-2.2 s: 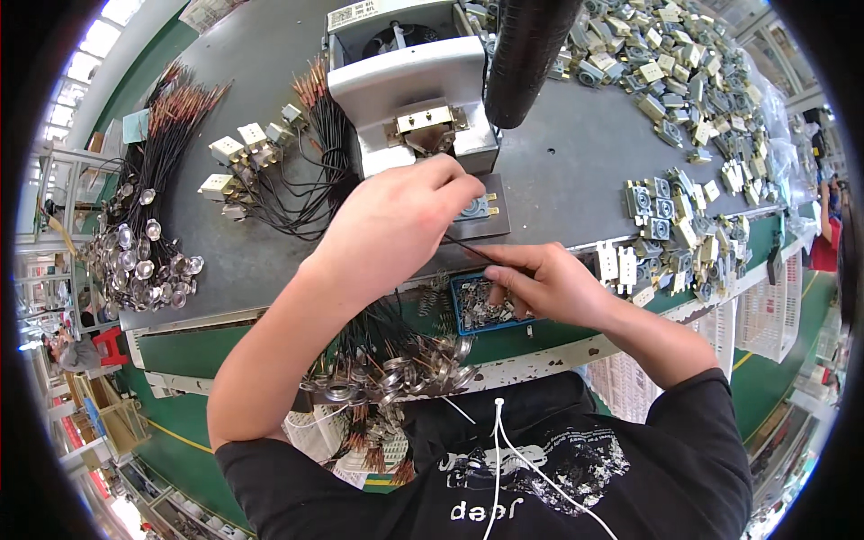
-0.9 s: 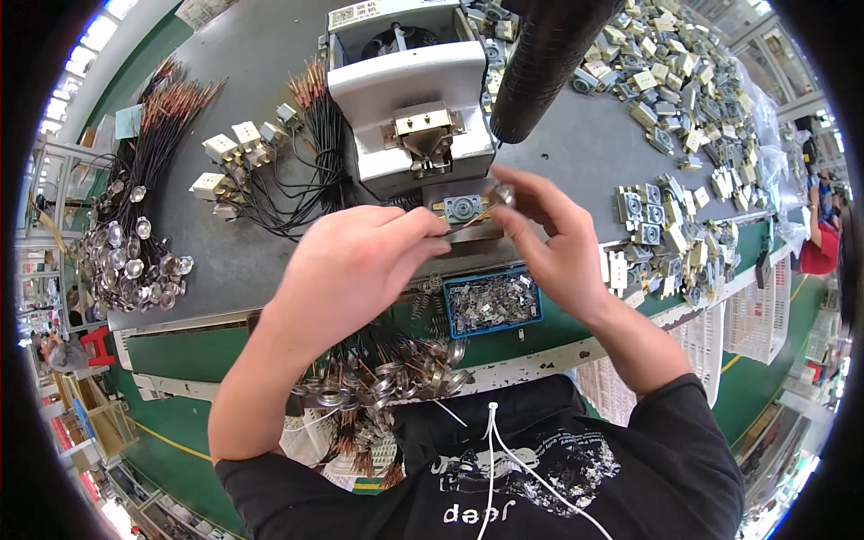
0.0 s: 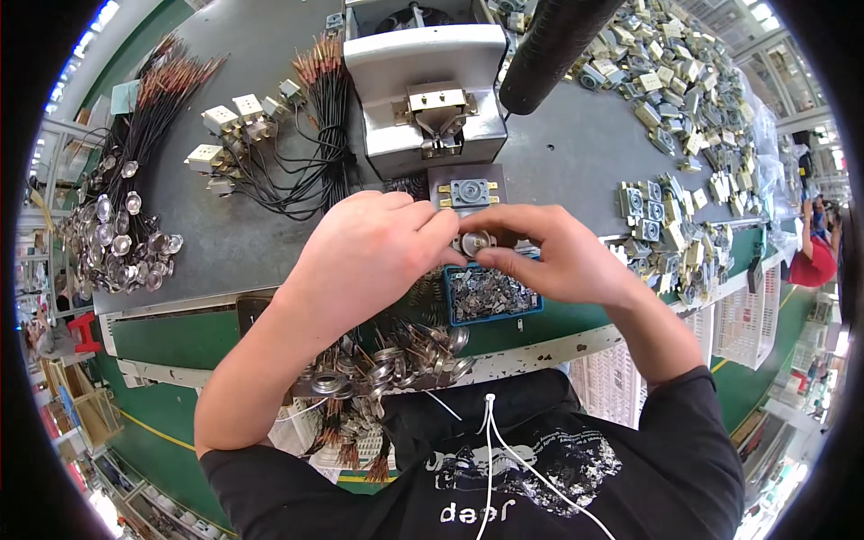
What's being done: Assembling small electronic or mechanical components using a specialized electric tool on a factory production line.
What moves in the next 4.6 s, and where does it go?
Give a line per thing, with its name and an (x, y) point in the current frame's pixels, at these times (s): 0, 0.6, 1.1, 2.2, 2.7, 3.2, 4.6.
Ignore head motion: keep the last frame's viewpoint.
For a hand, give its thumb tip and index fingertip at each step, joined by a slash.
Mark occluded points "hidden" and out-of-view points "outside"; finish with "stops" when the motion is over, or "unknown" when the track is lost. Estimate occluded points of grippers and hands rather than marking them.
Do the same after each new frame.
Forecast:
black electric screwdriver: (553, 49) (553, 49) (553, 49) (611, 8) outside (461, 34) (628, 57)
black tube with metal disc: (475, 243) (478, 243) (483, 186) (465, 193) stops
left hand: (453, 259)/(425, 242) (445, 273)/(454, 233) (458, 215)/(468, 175) (456, 211)/(464, 179) (458, 211)/(465, 182) (463, 208)/(471, 176) (461, 211)/(458, 181)
right hand: (484, 258)/(459, 218) (480, 273)/(459, 226) (523, 220)/(519, 147) outside outside unknown

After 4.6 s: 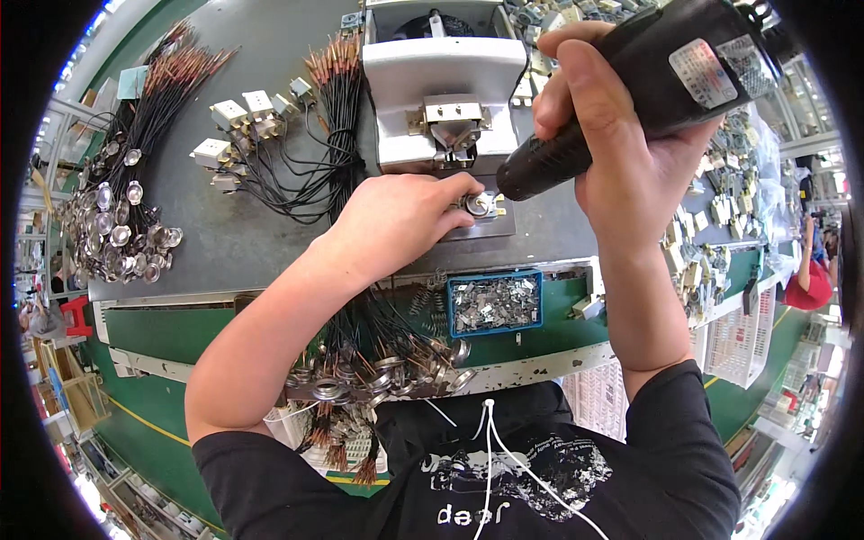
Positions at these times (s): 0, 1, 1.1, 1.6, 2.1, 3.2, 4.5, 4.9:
black electric screwdriver: (648, 84) (624, 99) (612, 99) (627, 148) (654, 111) (588, 13) (571, 79) (512, 41)
left hand: (467, 222)/(466, 192) (466, 220)/(468, 193) (466, 221)/(468, 194) (470, 236)/(482, 216) (476, 308)/(479, 299) (469, 297)/(486, 288) (447, 226)/(449, 218) (450, 227)/(451, 220)
right hand: (580, 46)/(569, 32) (523, 91)/(528, 89) (519, 92)/(524, 90) (525, 62)/(575, 19) (574, 2)/outside (438, 0)/outside (467, 83)/(487, 54) (430, 45)/outside

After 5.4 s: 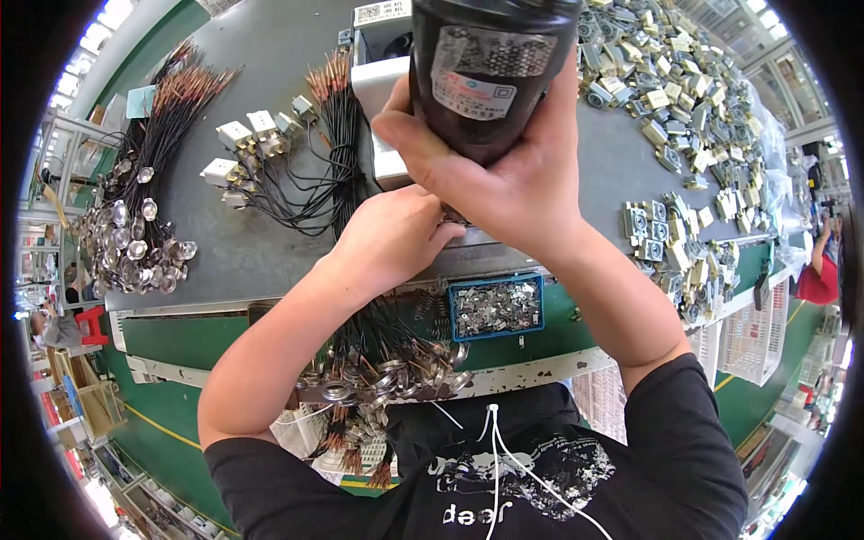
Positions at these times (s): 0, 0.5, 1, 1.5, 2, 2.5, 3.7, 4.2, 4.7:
black electric screwdriver: (483, 88) (475, 83) (596, 63) stops
grey thermostat housing with brass tabs: (474, 222) (473, 228) (471, 235) (229, 164) hidden hidden hidden hidden hidden
grey thermostat housing with brass tabs: hidden hidden hidden (670, 163) (499, 215) (474, 214) hidden hidden hidden
left hand: (453, 228)/(436, 210) (446, 243)/(443, 211) (453, 256)/(469, 233) (249, 143)/(231, 119) (421, 270)/(410, 246) (395, 228)/(401, 210) (402, 227)/(410, 217) (392, 225)/(406, 217) (404, 230)/(401, 202)
right hand: (376, 156)/outside (414, 154)/(430, 29) (668, 62)/(759, 75) (667, 172)/(668, 146) (514, 235)/(509, 201) (491, 231)/(480, 210) (437, 200)/(436, 202) (431, 196)/(436, 225) (429, 220)/(426, 199)

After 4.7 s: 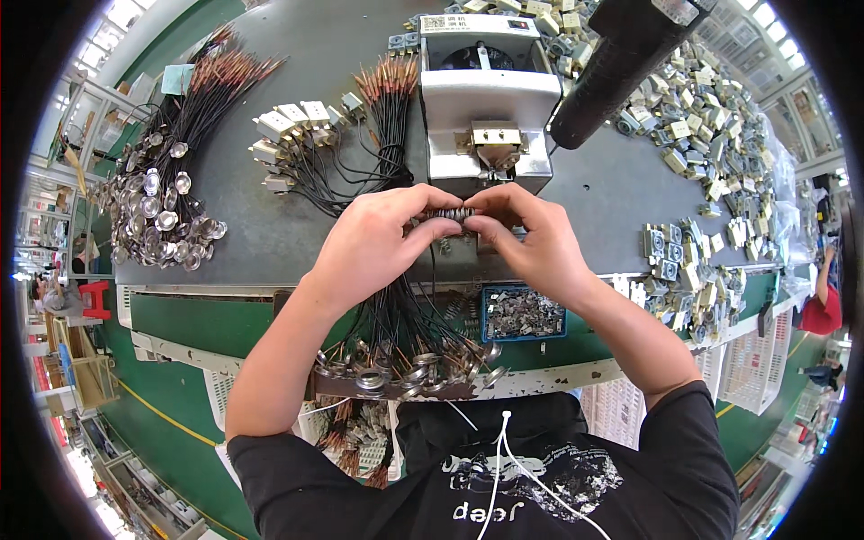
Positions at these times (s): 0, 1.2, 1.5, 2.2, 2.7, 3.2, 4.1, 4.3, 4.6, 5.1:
left hand: (447, 231)/(446, 205) (447, 225)/(441, 208) (443, 226)/(441, 206) (446, 225)/(449, 207) (443, 218)/(438, 200) (443, 216)/(440, 197) (445, 220)/(438, 202) (444, 224)/(439, 206) (443, 218)/(438, 201) (438, 206)/(432, 191)
right hand: (472, 224)/(470, 204) (469, 222)/(471, 204) (472, 204)/(479, 227) (479, 199)/(479, 224) (470, 209)/(472, 210) (472, 222)/(474, 199) (468, 222)/(467, 193) (467, 227)/(470, 203) (467, 232)/(473, 216) (471, 228)/(478, 211)

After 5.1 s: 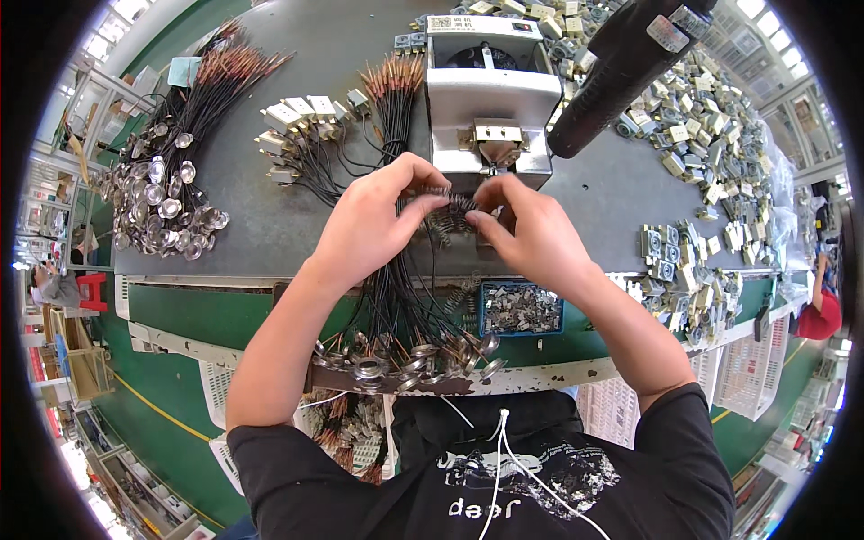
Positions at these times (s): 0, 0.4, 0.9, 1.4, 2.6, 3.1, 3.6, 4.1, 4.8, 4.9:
black tube with metal disc: hidden hidden hidden hidden (435, 265) (429, 283) (470, 263) (467, 288) (502, 256) (498, 258)
left hand: (440, 200)/(434, 185) (443, 213)/(445, 193) (444, 214)/(445, 195) (445, 205)/(445, 185) (435, 207)/(449, 178) (391, 294)/(402, 290) (403, 299)/(422, 297) (394, 300)/(399, 304) (489, 219)/(492, 202) (502, 222)/(498, 208)
right hand: (472, 223)/(479, 207) (466, 216)/(466, 196) (465, 217)/(470, 196) (471, 207)/(471, 211) (474, 205)/(472, 195) (431, 295)/(445, 295) (469, 262)/(464, 262) (477, 237)/(464, 236) (516, 295)/(497, 257) (513, 299)/(498, 266)

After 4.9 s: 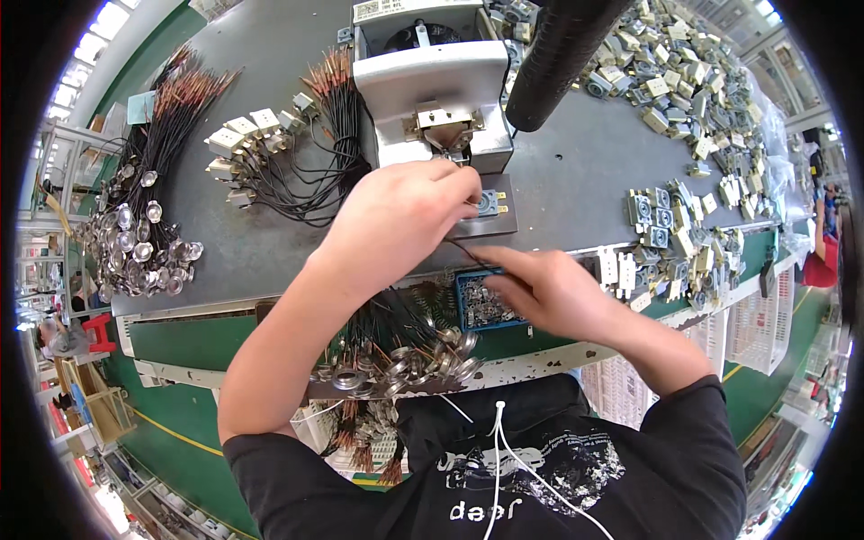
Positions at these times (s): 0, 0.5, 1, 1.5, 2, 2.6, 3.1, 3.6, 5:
black electric screwdriver: (558, 58) (558, 58) (558, 58) (558, 58) (558, 58) (558, 58) (558, 58) (620, 54) (587, 34)
black tube with metal disc: (466, 251) (483, 261) (549, 238) (508, 210) (493, 246) (486, 247) (483, 199) stops
left hand: (467, 209)/(461, 195) (470, 204)/(470, 193) (453, 251)/(458, 232) (435, 239)/(449, 225) (469, 260)/(451, 243) (461, 271)/(488, 223) (466, 217)/(482, 184) (466, 218)/(479, 190) (470, 222)/(479, 191)
right hand: (493, 289)/(473, 255) (501, 294)/(489, 266) (524, 259)/(523, 219) (515, 208)/(491, 200) (505, 252)/(485, 218) (521, 231)/(512, 175) (603, 8)/outside outside (458, 44)/outside

